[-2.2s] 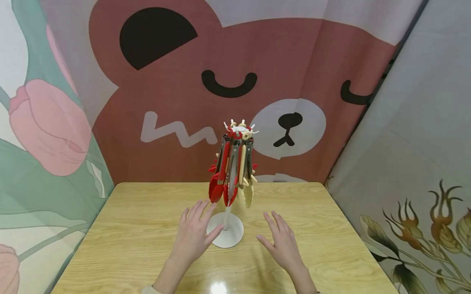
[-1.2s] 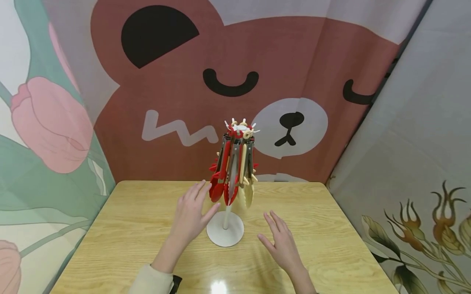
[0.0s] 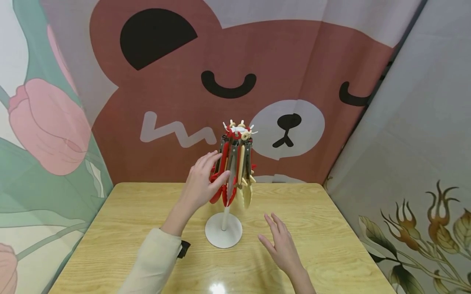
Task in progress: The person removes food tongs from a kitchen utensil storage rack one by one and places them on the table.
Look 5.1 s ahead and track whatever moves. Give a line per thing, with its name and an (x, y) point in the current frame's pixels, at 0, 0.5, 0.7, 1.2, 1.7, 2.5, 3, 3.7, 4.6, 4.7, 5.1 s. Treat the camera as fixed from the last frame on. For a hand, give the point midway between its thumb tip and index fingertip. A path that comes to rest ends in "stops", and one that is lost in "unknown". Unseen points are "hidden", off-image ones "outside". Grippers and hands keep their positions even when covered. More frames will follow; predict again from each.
left hand: (227, 164) (232, 150) (235, 147) (241, 138) (243, 133) (244, 134) (242, 132) (244, 130) (244, 133) stops

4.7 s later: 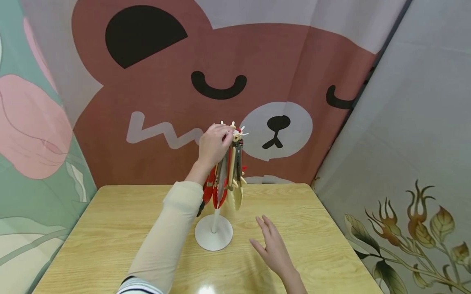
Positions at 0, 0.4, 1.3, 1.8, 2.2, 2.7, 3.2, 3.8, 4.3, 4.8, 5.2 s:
right hand: (256, 229) (256, 220) (251, 203) (248, 195) (246, 190) (241, 184) (239, 178) (238, 176) (236, 175) (236, 176) (240, 179)

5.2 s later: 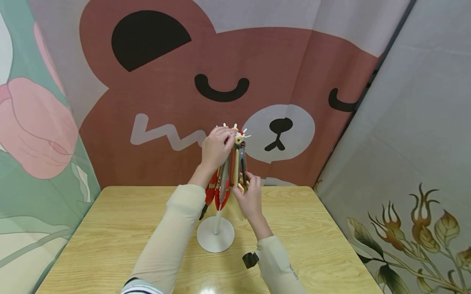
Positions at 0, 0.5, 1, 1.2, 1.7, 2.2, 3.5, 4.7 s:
cream and steel food tongs: (240, 175) (241, 175) (241, 175) (242, 175) (242, 174) (243, 174) (250, 180) (253, 198)
right hand: (242, 180) (242, 181) (242, 180) (242, 180) (243, 178) (243, 178) (250, 181) (253, 199)

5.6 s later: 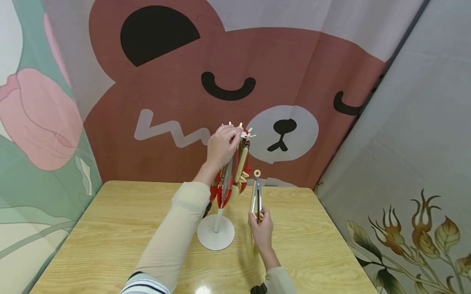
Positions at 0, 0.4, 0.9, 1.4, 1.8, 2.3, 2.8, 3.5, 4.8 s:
cream and steel food tongs: (257, 209) (254, 216) (250, 225) (246, 231) (243, 235) (242, 236) stops
right hand: (256, 212) (253, 219) (251, 226) (248, 234) (244, 238) stops

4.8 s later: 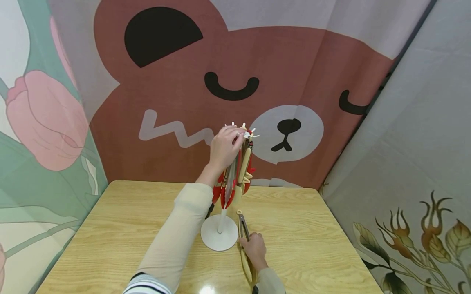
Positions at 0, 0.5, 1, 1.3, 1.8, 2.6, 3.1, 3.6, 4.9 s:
right hand: (246, 241) (245, 241) (247, 235) (248, 233) (252, 225) (256, 210) (257, 201) (258, 195) (252, 184)

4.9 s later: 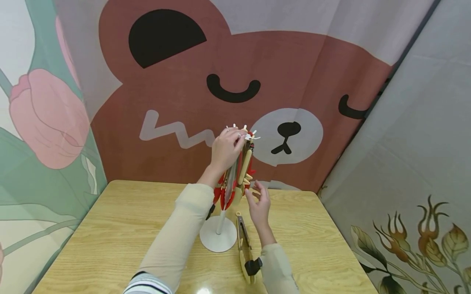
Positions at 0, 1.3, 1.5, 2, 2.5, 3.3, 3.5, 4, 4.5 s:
right hand: (252, 186) (249, 181) (249, 180) (248, 179) (248, 178) (246, 178) (246, 178) (247, 179) (251, 182)

